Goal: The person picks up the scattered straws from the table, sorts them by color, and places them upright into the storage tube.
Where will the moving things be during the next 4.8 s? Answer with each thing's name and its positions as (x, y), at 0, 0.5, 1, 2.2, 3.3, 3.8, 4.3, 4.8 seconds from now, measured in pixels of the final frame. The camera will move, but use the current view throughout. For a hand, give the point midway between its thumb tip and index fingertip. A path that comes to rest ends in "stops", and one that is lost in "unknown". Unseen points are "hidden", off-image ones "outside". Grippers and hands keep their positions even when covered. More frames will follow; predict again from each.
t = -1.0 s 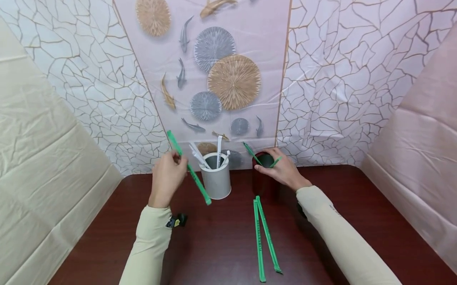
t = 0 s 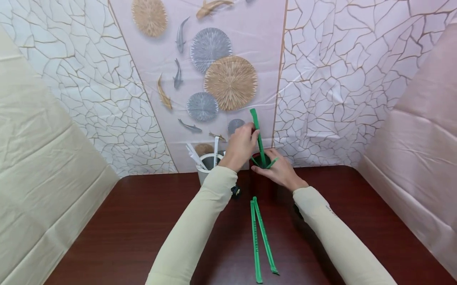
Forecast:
green wrapped straw: (259, 139) (261, 151) stops
green wrapped straw: (255, 241) (255, 241) (255, 241) (248, 239) (255, 133) (251, 154) stops
left hand: (263, 132) (264, 143) (254, 159) (255, 225) (261, 128) (260, 158) (258, 170) (266, 216)

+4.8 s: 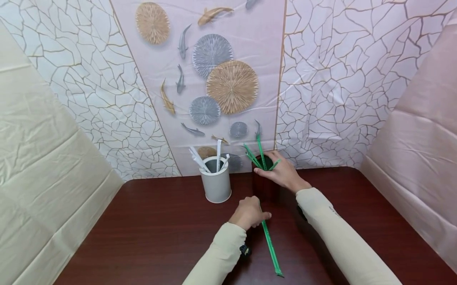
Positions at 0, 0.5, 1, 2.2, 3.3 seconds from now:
green wrapped straw: (268, 237) (267, 239) (261, 230) (266, 141) (269, 156)
left hand: (269, 218) (271, 227) (267, 217) (271, 138) (239, 155)

